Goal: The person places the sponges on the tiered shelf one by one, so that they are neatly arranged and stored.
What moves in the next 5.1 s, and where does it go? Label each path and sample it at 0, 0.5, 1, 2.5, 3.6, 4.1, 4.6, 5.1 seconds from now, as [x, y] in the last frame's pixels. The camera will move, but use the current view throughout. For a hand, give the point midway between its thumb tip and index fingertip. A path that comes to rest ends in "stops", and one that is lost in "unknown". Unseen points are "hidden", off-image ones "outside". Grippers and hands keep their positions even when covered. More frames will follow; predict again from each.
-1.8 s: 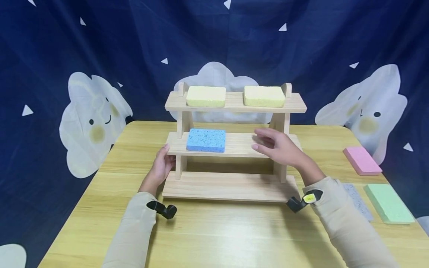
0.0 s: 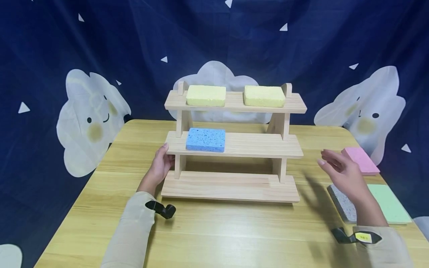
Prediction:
gray speckled sponge: [344, 203] [344, 203] [344, 203] [347, 201] [344, 190] [341, 177] [331, 167] [314, 157]
right hand: [321, 157] [337, 170] [355, 185] [352, 200] [350, 189] [347, 177] [336, 162] [318, 155]

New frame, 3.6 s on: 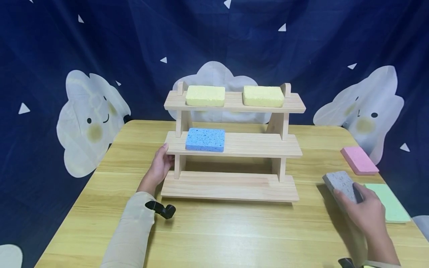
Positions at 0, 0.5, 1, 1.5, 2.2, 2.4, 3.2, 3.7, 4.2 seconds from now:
gray speckled sponge: [343, 188] [339, 176] [330, 166] [313, 156] [283, 146] [276, 143] [262, 141] stops
right hand: [349, 188] [346, 176] [335, 161] [317, 154] [286, 145] [278, 141] [262, 139] stops

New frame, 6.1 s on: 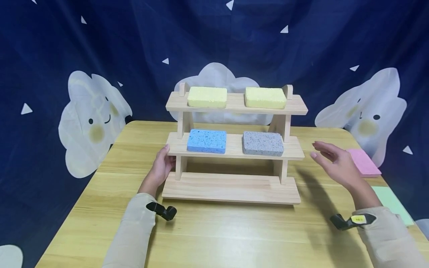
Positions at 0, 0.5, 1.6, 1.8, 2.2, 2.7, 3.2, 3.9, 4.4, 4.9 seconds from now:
green sponge: [393, 204] [393, 204] [393, 204] [393, 204] [383, 203] [383, 202] [382, 201] [363, 193] [343, 185] [322, 185]
right hand: [313, 149] [343, 164] [402, 196] [402, 200] [399, 204] [394, 209] [394, 208] [373, 195] [350, 188] [327, 186]

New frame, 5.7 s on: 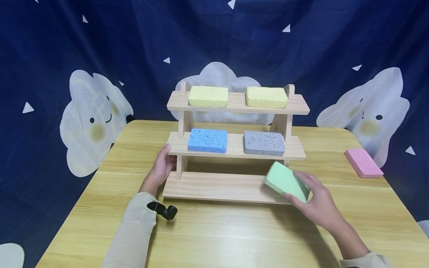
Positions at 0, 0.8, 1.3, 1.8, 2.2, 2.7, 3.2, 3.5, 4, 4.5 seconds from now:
green sponge: [287, 182] [237, 182] [220, 182] [206, 182] stops
right hand: [289, 185] [237, 183] [220, 183] [206, 183] [203, 183] [203, 183] [204, 183] [212, 183] [231, 182] [259, 180]

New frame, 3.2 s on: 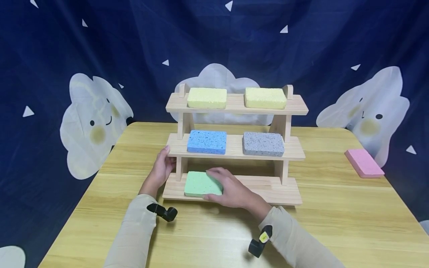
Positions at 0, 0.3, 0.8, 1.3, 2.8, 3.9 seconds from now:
right hand: [204, 185] [212, 184] [230, 183] [258, 181] [358, 162] [370, 173]

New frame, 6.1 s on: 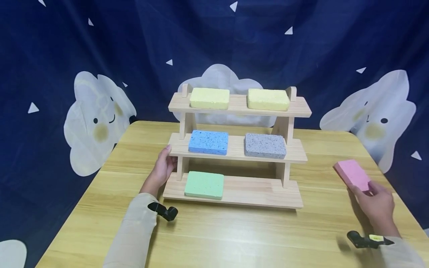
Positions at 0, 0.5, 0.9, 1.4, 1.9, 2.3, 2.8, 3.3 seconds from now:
pink sponge: [355, 176] [341, 180] [328, 179] [322, 181] [316, 189] [291, 193] [266, 192] [260, 190]
right hand: [362, 185] [352, 189] [339, 187] [335, 190] [330, 200] [305, 200] [278, 197] [272, 193]

